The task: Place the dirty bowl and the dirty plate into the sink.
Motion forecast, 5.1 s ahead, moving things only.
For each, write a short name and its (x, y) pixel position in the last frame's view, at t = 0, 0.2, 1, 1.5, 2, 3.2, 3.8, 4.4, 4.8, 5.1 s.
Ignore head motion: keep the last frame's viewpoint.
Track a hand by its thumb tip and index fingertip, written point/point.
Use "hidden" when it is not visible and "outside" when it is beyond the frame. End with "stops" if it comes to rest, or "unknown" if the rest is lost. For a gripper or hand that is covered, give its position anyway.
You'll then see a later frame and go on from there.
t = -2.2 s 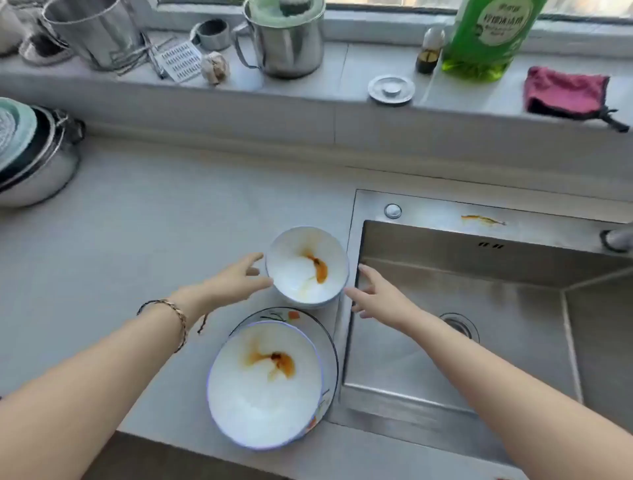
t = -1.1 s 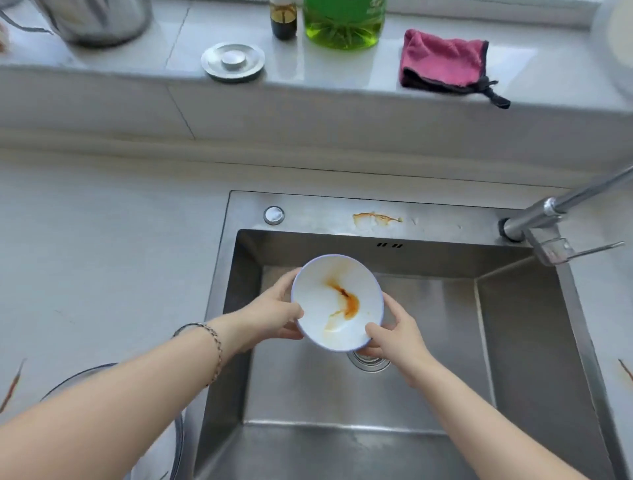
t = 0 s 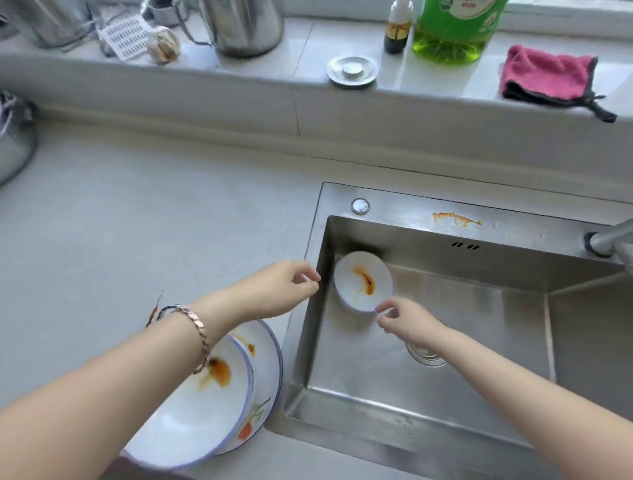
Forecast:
white bowl with blue rim: (188, 406) (188, 406) (236, 376) (435, 353) (446, 316) (435, 285) stops
floral plate: (237, 381) (237, 381) (237, 381) (237, 381) (237, 381) (237, 381) (237, 381) (220, 378) (180, 376) (201, 322)
floral plate: hidden hidden hidden hidden hidden hidden hidden hidden (249, 384) (322, 378)
left hand: (317, 280)/(323, 278) (208, 304)/(219, 297) (139, 427)/(169, 349) (394, 357)/(407, 311) (429, 315)/(429, 290) (361, 331)/(363, 325) (157, 392)/(152, 392) (154, 402)/(159, 405) (124, 398)/(118, 405) (150, 356)/(144, 360)
right hand: (377, 317)/(374, 311) (320, 331)/(315, 323) (251, 405)/(226, 357) (493, 382)/(475, 339) (488, 322)/(473, 300) (452, 349)/(446, 339) (290, 362)/(288, 348) (277, 380)/(270, 366) (277, 378)/(271, 368) (381, 392)/(366, 378)

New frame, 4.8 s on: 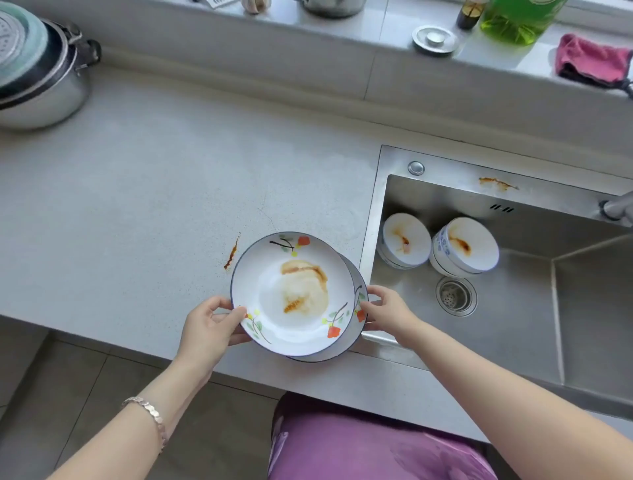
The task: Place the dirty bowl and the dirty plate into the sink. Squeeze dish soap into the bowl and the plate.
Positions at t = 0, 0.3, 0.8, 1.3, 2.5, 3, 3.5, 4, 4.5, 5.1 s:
floral plate: (292, 293) (326, 238) (493, 288) (514, 300) (552, 334) (583, 335) stops
floral plate: (331, 312) (401, 303) (570, 325) (533, 291) (537, 274) stops
green dish soap pump bottle: (519, 19) (519, 19) (519, 19) (519, 19) (519, 19) (519, 19) (519, 19) outside (600, 47) outside
left hand: (244, 309)/(243, 313) (282, 267)/(282, 268) (453, 296)/(456, 296) (477, 302)/(478, 305) (504, 326)/(506, 325) (506, 266)/(495, 266) (493, 45)/(485, 60) outside/(477, 3) (585, 21)/outside outside
right hand: (361, 304)/(352, 297) (457, 311)/(443, 300) (619, 356)/(610, 346) (560, 319)/(556, 312) (589, 321)/(576, 312) (569, 280)/(550, 275) (613, 27)/(607, 20) outside outside outside

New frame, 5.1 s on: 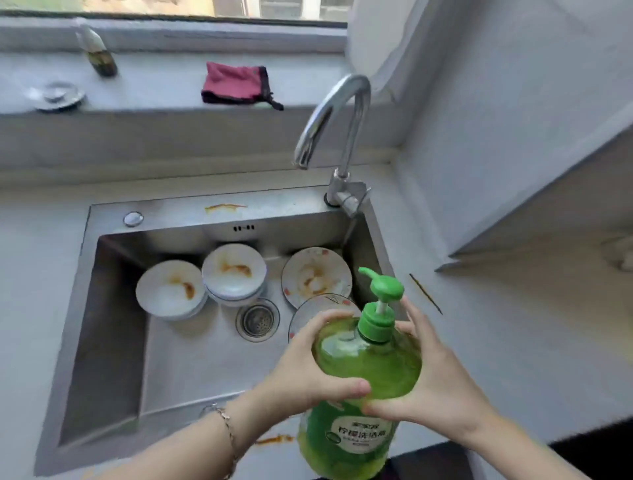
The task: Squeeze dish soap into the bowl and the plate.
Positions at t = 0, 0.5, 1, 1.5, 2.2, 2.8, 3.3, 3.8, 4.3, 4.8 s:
green dish soap pump bottle: (358, 391) (398, 418) (391, 405) (391, 394) (356, 332) (350, 331) (270, 343) (270, 344) (193, 359) (190, 360)
left hand: (370, 394)/(360, 321) (407, 393)/(383, 344) (401, 362)/(376, 325) (407, 355)/(379, 321) (361, 305)/(347, 268) (347, 299)/(334, 270) (262, 313)/(254, 281) (255, 307)/(252, 281) (181, 332)/(173, 292) (170, 328)/(174, 292)
right hand: (359, 424)/(388, 287) (384, 315)/(370, 290) (384, 293)/(372, 286) (388, 292)/(374, 288) (351, 235)/(342, 227) (333, 244)/(325, 237) (252, 249)/(246, 241) (253, 257)/(241, 246) (172, 261)/(165, 253) (171, 267)/(159, 260)

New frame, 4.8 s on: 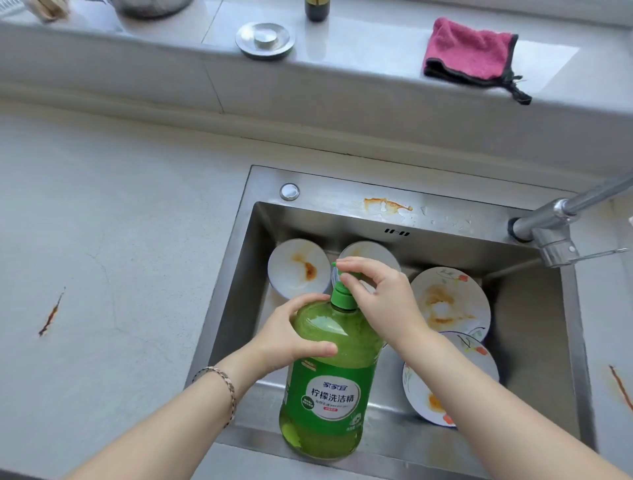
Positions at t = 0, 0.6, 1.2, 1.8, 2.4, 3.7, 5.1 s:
white bowl with blue rim: (299, 268) (299, 268) (299, 268) (299, 268) (299, 268) (299, 268) (292, 348)
white bowl with blue rim: (367, 255) (367, 255) (370, 274) (368, 273) (373, 278) (376, 362) (376, 362)
green dish soap pump bottle: (329, 376) (498, 421) (515, 360) (496, 365) (512, 376) (503, 358) (468, 372)
left hand: (338, 355)/(334, 300) (490, 470)/(491, 364) (355, 296)/(335, 279) (342, 293)/(334, 267) (340, 289)/(340, 256) (320, 305)/(320, 322) (264, 355)/(267, 350)
right hand: (343, 275)/(333, 264) (505, 407)/(527, 408) (536, 360)/(544, 353) (523, 369)/(530, 357) (536, 378)/(544, 369) (528, 363)/(539, 356) (500, 376)/(507, 365)

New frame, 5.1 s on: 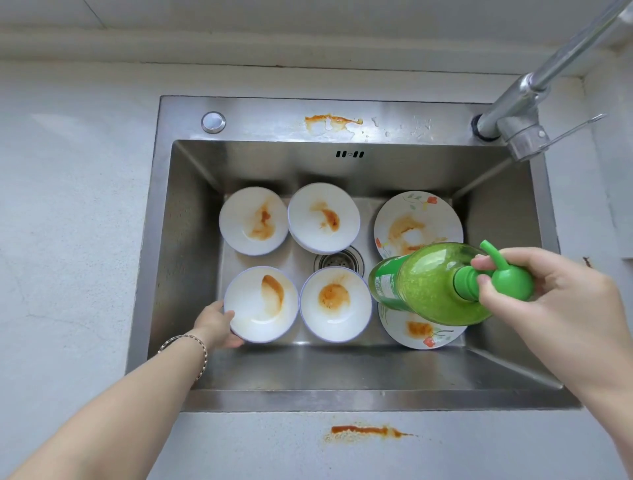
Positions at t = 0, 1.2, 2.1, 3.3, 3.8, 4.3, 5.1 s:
white bowl with blue rim: (260, 304) (243, 306) stops
white bowl with blue rim: (323, 218) (293, 293) stops
green dish soap pump bottle: (432, 283) (475, 306) (474, 369) (334, 397) (370, 372) (364, 309) (350, 273)
left hand: (230, 316)/(234, 310) (251, 306)/(250, 274) (372, 350)/(341, 248) (396, 350)/(336, 284) (414, 348)/(354, 288) (402, 281)/(355, 207) (376, 294)/(358, 233)
right hand: (467, 281)/(474, 265) (491, 300)/(498, 289) (491, 314)/(494, 285) (295, 213)/(292, 228) (333, 222)/(325, 244) (361, 115)/(347, 123) (371, 193)/(368, 186)

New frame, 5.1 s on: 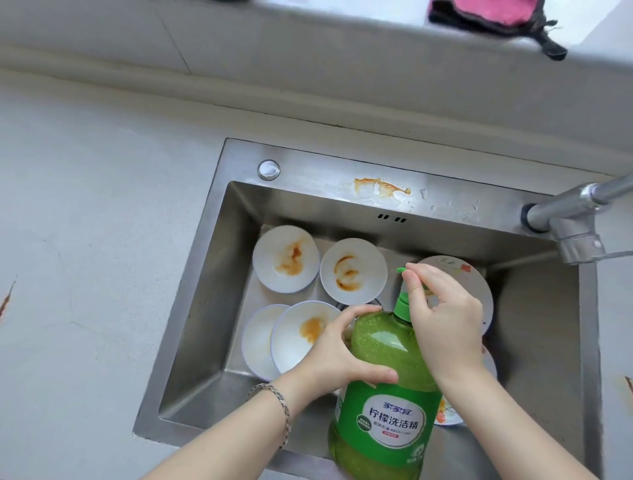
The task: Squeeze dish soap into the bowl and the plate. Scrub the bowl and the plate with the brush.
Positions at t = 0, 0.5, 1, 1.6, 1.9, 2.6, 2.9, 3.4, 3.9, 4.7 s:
green dish soap pump bottle: (386, 394) (371, 395) (296, 391) (296, 384) (250, 216) (241, 111) (251, 118) stops
left hand: (399, 383)/(389, 311) (378, 396)/(372, 316) (310, 377)/(304, 301) (315, 389)/(300, 298) (285, 229)/(211, 150) (261, 172)/(207, 147) (418, 274)/(400, 279) unknown
right hand: (410, 276)/(407, 267) (393, 271)/(387, 257) (321, 260)/(321, 251) (334, 265)/(330, 243) (414, 258)/(401, 251) (408, 287)/(398, 274) (519, 340)/(498, 325) unknown

